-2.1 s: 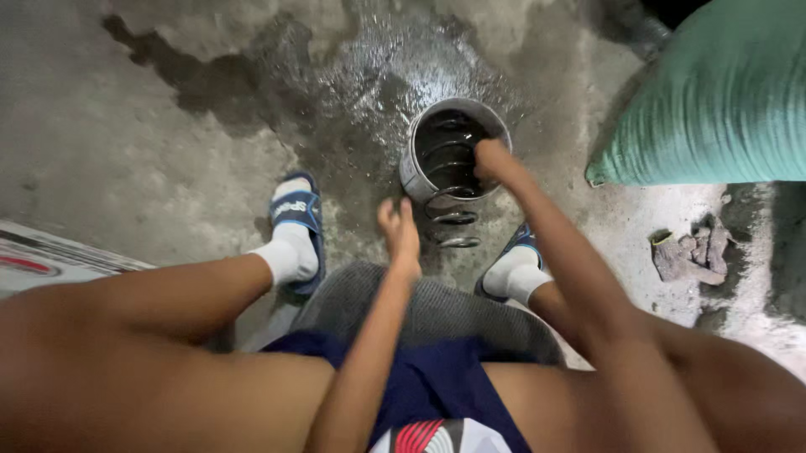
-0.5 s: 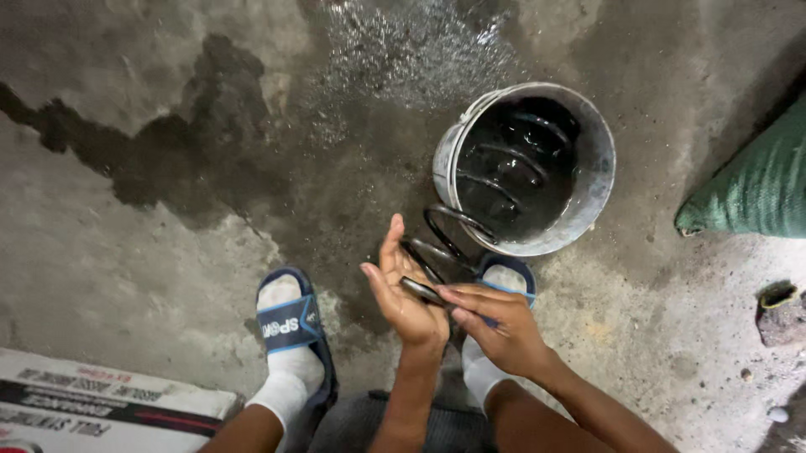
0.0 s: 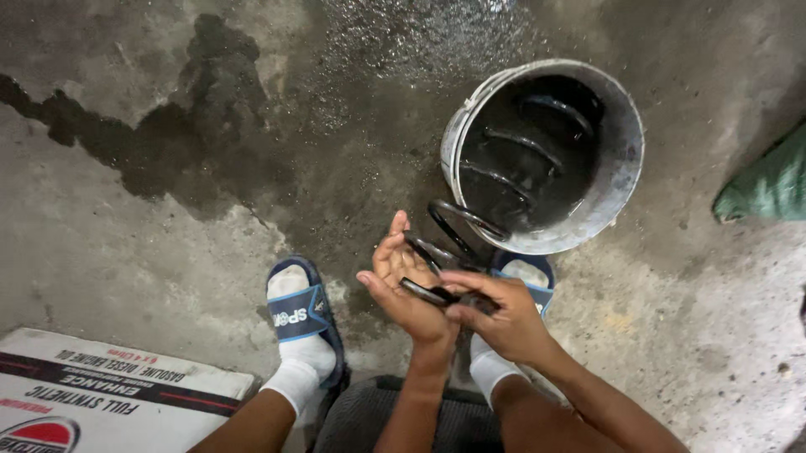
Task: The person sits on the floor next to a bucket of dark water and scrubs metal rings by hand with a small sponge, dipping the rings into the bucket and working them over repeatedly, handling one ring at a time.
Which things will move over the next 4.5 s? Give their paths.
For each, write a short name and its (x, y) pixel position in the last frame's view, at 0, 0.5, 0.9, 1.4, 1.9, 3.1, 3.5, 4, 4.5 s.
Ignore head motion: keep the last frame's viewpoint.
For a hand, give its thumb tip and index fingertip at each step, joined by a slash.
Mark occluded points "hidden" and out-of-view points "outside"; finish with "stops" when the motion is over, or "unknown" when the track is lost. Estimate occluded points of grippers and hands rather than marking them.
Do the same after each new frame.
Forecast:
black metal coil spring: (489, 201) (491, 200) (491, 200) (493, 199) (497, 197) (492, 198) (490, 194) (495, 186) (491, 187)
small yellow and dark sponge: (471, 302) hidden hidden hidden hidden hidden hidden hidden (447, 234)
left hand: (359, 279)/(402, 242) (365, 253)/(396, 220) (374, 242)/(398, 206) (384, 235)/(398, 202) (380, 243)/(395, 208) (390, 245)/(403, 220) (386, 240)/(400, 212) (392, 237)/(400, 206) (401, 214)/(413, 196)
right hand: (454, 313)/(449, 287) (447, 318)/(426, 286) (444, 306)/(424, 276) (461, 314)/(442, 289) (463, 318)/(443, 291) (480, 318)/(462, 296) (465, 312)/(446, 285) (466, 298)/(449, 275) (463, 256)/(457, 236)

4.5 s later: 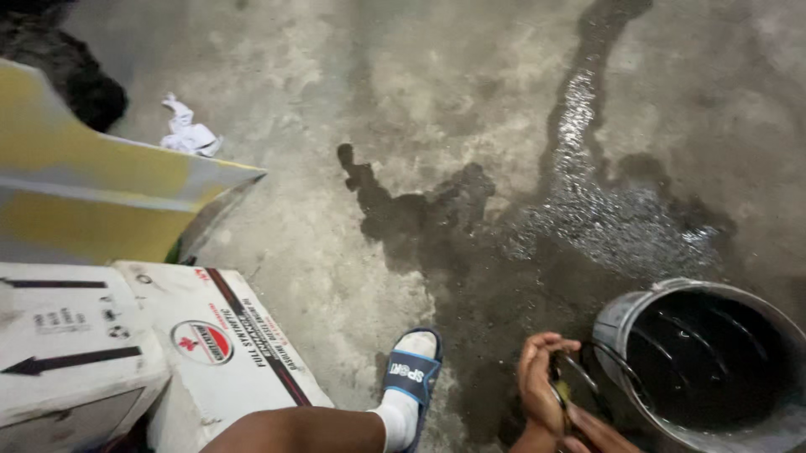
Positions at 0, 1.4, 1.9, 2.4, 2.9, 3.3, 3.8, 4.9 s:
small yellow and dark sponge: (563, 396) (553, 434) (537, 394) (542, 413) (538, 429) hidden hidden hidden
left hand: (541, 348)/(557, 339) (532, 355)/(543, 329) (534, 356)/(546, 330) (541, 360)/(552, 331) (530, 351)/(551, 347) (520, 354)/(542, 359) (551, 343)/(563, 361) (557, 332)/(568, 350)
right hand: (571, 428)/(572, 404) (560, 446)/(552, 423) (551, 433)/(549, 411) (554, 447)/(546, 412) outside/(548, 417) outside/(555, 417) (553, 446)/(547, 403) (553, 436)/(547, 405)

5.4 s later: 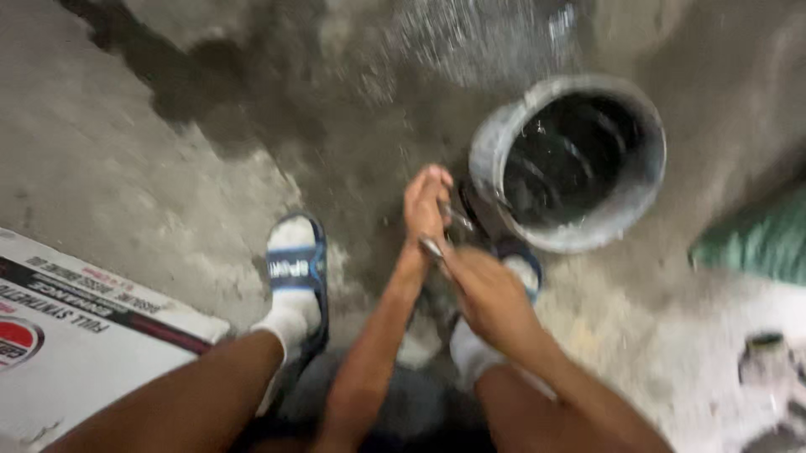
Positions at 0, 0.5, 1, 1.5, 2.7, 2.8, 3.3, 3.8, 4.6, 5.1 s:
small yellow and dark sponge: hidden hidden (549, 222) (439, 264) (459, 269) (461, 269) (428, 264) (436, 269) (440, 267) (443, 266)
left hand: (430, 167)/(444, 182) (435, 175)/(451, 189) (426, 178)/(441, 188) (409, 189)/(435, 193) (402, 240)/(422, 224) (411, 254)/(426, 241) (445, 261)/(434, 256) (418, 249)/(433, 235) (449, 249)/(445, 251) (436, 249)/(442, 257)
right hand: (445, 273)/(435, 244) (544, 289)/(531, 272) (551, 236)/(539, 235) (457, 293)/(441, 264) (464, 281)/(461, 263) (469, 289)/(467, 268) (443, 292)/(436, 274) (440, 293)/(422, 274) (441, 301)/(430, 281) (451, 291)/(433, 268)

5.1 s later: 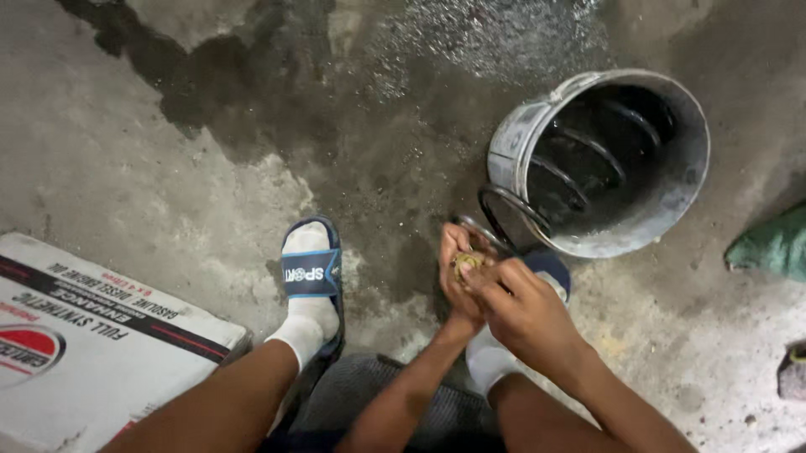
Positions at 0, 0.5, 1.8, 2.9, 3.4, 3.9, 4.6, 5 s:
black metal coil spring: (539, 191) (543, 194) (538, 190) (542, 192) (567, 177) (569, 170) (561, 171) (566, 177)
small yellow and dark sponge: (467, 264) (472, 267) (478, 268) (468, 260) (487, 250) (505, 240) hidden hidden
left hand: (458, 245)/(464, 253) (486, 252)/(478, 259) (464, 245)/(465, 245) (466, 239)/(473, 245) (501, 218)/(509, 223) (500, 209)/(511, 212) (509, 209)/(508, 217) (503, 210)/(501, 207)
right hand: (475, 290)/(457, 266) (475, 292)/(475, 288) (479, 287)/(468, 264) (479, 288)/(471, 268) (500, 279)/(482, 241) (509, 254)/(508, 227) (511, 248)/(503, 235) (593, 250)/(589, 238)

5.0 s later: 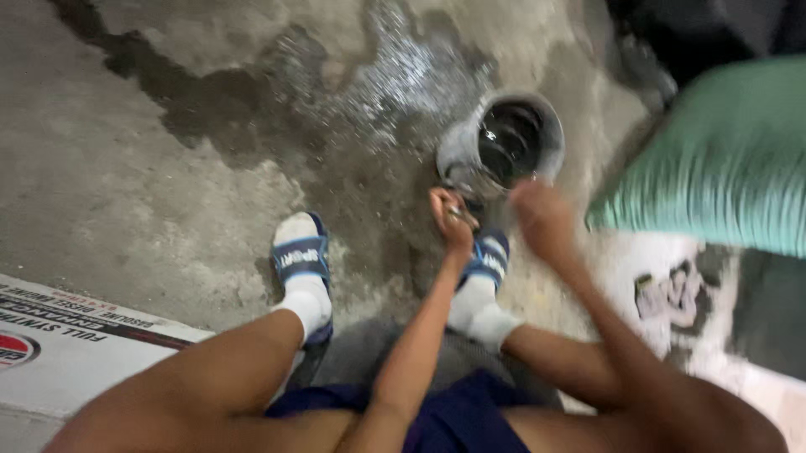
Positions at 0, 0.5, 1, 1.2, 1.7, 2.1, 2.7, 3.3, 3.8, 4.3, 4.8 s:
black metal coil spring: (489, 166) (490, 162) (490, 162) (490, 162) (490, 162) (490, 162) (490, 162) (490, 162) (490, 162) (470, 185) (477, 187)
small yellow and dark sponge: hidden (612, 131) (557, 138) (557, 143) (543, 151) (530, 158) (514, 166) (500, 181) (535, 189) (454, 261) (437, 276)
left hand: (454, 189)/(451, 190) (545, 161)/(545, 153) (482, 168)/(489, 151) (485, 174)/(484, 163) (440, 155)/(446, 158) (405, 170)/(410, 166) (408, 177)/(408, 174) (489, 183)/(486, 161) (424, 177)/(424, 167) (425, 204)/(416, 192) (452, 201)/(444, 190)
right hand: (516, 204)/(512, 196) (619, 135)/(622, 139) (567, 147)/(562, 147) (564, 149)/(556, 145) (497, 185)/(480, 184) (507, 188)/(504, 182) (521, 170)/(504, 164) (517, 185)/(496, 172) (551, 198)/(536, 184) (453, 277)/(449, 243) (446, 273)/(434, 268)

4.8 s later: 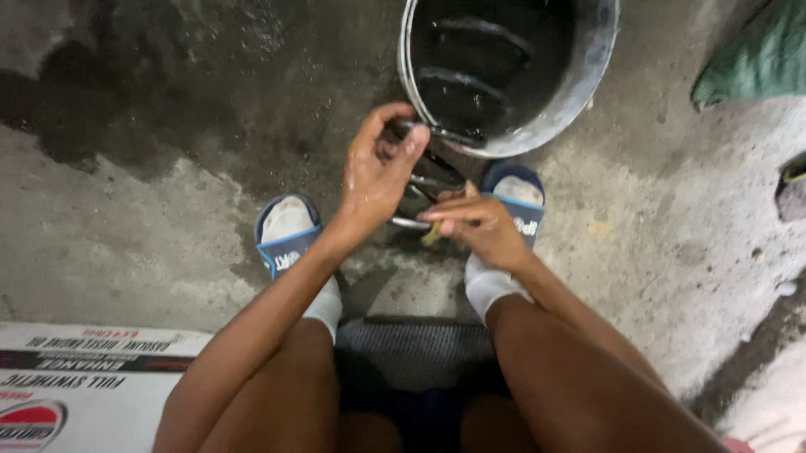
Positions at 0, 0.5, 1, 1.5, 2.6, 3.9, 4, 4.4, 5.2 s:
black metal coil spring: (451, 107) (446, 109) (443, 104) (448, 104) (443, 95) (465, 100) (462, 103) (461, 92) (458, 91)
small yellow and dark sponge: (432, 232) (424, 235) (428, 228) (411, 230) (417, 226) (539, 139) (551, 131) (536, 117) (462, 207)
left hand: (422, 135)/(410, 115) (407, 123)/(401, 120) (402, 120)/(398, 115) (407, 120)/(401, 117) (409, 114)/(403, 111) (392, 178)/(410, 185) (408, 204)/(430, 202) (379, 166)/(419, 194) (442, 220)/(445, 180)
right hand: (442, 227)/(429, 219) (432, 228)/(420, 222) (427, 222)/(414, 215) (424, 216)/(416, 212) (421, 218)/(412, 205) (496, 174)/(483, 156) (558, 129)/(537, 112) (560, 113)/(541, 116) (468, 230)/(462, 175)

